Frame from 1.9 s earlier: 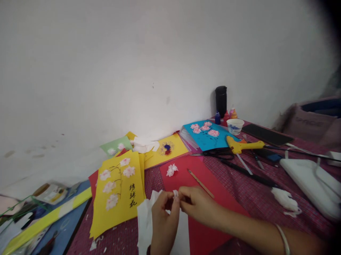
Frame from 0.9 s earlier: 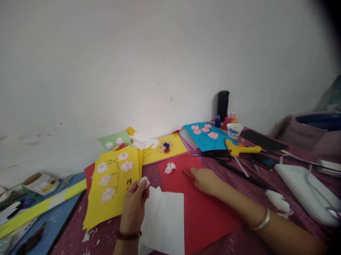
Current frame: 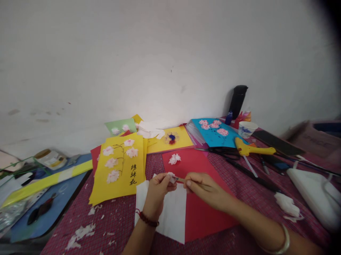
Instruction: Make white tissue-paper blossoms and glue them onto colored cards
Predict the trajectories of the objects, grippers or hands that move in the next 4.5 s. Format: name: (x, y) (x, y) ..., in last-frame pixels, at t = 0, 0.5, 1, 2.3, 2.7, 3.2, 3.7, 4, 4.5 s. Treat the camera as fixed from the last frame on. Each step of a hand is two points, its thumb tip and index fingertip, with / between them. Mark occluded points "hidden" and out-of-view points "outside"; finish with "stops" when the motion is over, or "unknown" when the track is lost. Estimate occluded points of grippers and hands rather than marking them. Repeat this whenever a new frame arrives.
thin wooden stick: (194, 183) (193, 180) (200, 170) (193, 140) (189, 144) (189, 139) (182, 143) (183, 142) (180, 145)
small white tissue petal: (172, 178) (173, 178) (178, 181) (182, 155) (179, 158) (179, 152) (177, 156) stops
left hand: (173, 175)/(175, 178) (172, 176)/(173, 176) (178, 181)/(177, 181) (176, 162)/(175, 163) (170, 160)/(171, 162) stops
right hand: (187, 181)/(189, 192) (186, 181)/(188, 186) (191, 171)/(190, 176) (189, 146)/(189, 150) (185, 154)/(184, 158) (186, 147)/(185, 151) (181, 153)/(180, 157) (182, 151)/(180, 155) (179, 154)/(176, 157)

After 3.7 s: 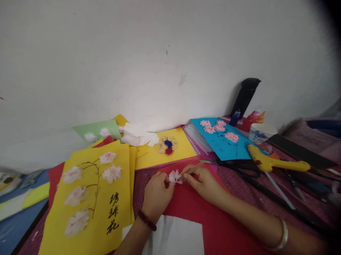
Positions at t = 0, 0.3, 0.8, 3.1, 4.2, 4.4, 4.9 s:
thin wooden stick: (192, 169) (193, 168) (188, 172) hidden (205, 241) (206, 241) outside
left hand: (166, 183)/(167, 187) (166, 183)/(167, 187) (167, 181)/(168, 186) outside outside outside outside

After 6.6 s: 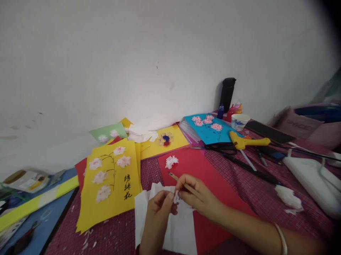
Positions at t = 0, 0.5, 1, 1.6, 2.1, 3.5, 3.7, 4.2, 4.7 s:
thin wooden stick: (186, 186) (186, 188) (186, 192) (190, 199) (192, 203) (193, 187) (194, 185) (194, 156) (186, 154)
small white tissue petal: (176, 197) (175, 198) (170, 195) (160, 189) (163, 189) (178, 207) (179, 198) (177, 163) (175, 162)
left hand: (174, 193)/(177, 203) (174, 197)/(176, 202) (169, 195)/(166, 202) (161, 192)/(159, 188) (164, 192)/(162, 190) (179, 206)/(179, 212) (177, 200)/(177, 204) (173, 200)/(176, 195) (174, 203)/(178, 206)
right hand: (179, 194)/(180, 192) (179, 197)/(183, 195) (186, 196)/(176, 199) (189, 202)/(181, 211) (188, 203)/(179, 213) (186, 193)/(185, 197) (182, 193)/(183, 196) (188, 154)/(188, 159) (179, 156)/(179, 161)

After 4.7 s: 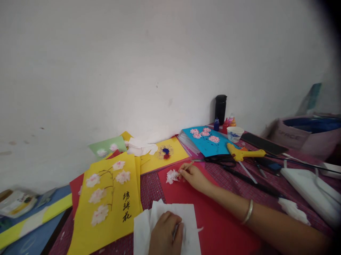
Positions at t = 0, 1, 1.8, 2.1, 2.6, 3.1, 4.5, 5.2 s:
thin wooden stick: (186, 167) (167, 165) (198, 175) (201, 176) (206, 177) (210, 177) (202, 186) (205, 190)
small white tissue petal: hidden hidden outside outside outside outside (198, 212) (203, 214)
left hand: (178, 223)/(182, 227) (179, 226)/(184, 229) outside outside outside outside (196, 205)/(190, 200) (192, 210)/(189, 202)
right hand: (180, 170)/(181, 175) (167, 170)/(168, 171) (192, 176)/(193, 182) unknown

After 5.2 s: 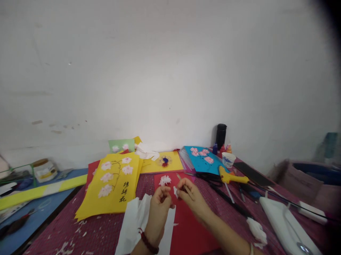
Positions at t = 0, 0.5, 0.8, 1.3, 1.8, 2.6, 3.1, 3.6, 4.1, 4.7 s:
thin wooden stick: (184, 186) (183, 190) (183, 191) (182, 191) (183, 190) (184, 195) (184, 198) (185, 200) (182, 194) (187, 185)
small white tissue petal: (175, 191) (172, 192) (172, 193) (173, 194) (174, 196) (166, 192) (165, 191) (167, 192) (168, 190) (171, 191)
left hand: (172, 198)/(171, 192) (175, 196)/(177, 202) (172, 199)/(174, 205) (173, 196)/(174, 200) (169, 190)/(172, 193) (165, 191)/(165, 192) (167, 189)/(166, 192) (169, 192)/(167, 193) (165, 188)/(166, 190) (171, 192)/(170, 193)
right hand: (178, 191)/(181, 190) (176, 195)/(177, 197) (175, 195)/(177, 196) (174, 197)/(178, 196) (177, 197)/(178, 194) (183, 187)/(174, 196) (181, 192)/(174, 201) (180, 192)/(174, 201) (181, 188)/(177, 197) (182, 185)/(180, 187)

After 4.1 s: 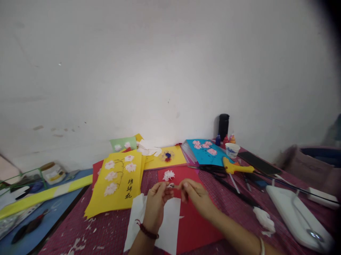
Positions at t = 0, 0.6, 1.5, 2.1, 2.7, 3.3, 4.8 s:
thin wooden stick: (185, 188) (189, 180) (190, 168) (183, 171) (180, 174) hidden (196, 186)
small white tissue petal: (170, 186) (172, 187) (176, 174) (172, 174) (171, 174) hidden hidden
white tissue sheet: (165, 225) (165, 225) (165, 225) (165, 225) (165, 225) (165, 225) (180, 174)
left hand: (167, 184)/(169, 185) (174, 187)/(173, 188) (168, 179)/(176, 179) (165, 174)/(167, 176) (166, 174)/(169, 173) (158, 168)/(160, 168) (180, 181)/(186, 175)
right hand: (184, 183)/(180, 192) (184, 179)/(182, 182) (189, 164)/(187, 168) (180, 170)/(177, 173) (177, 176)/(172, 176) unknown

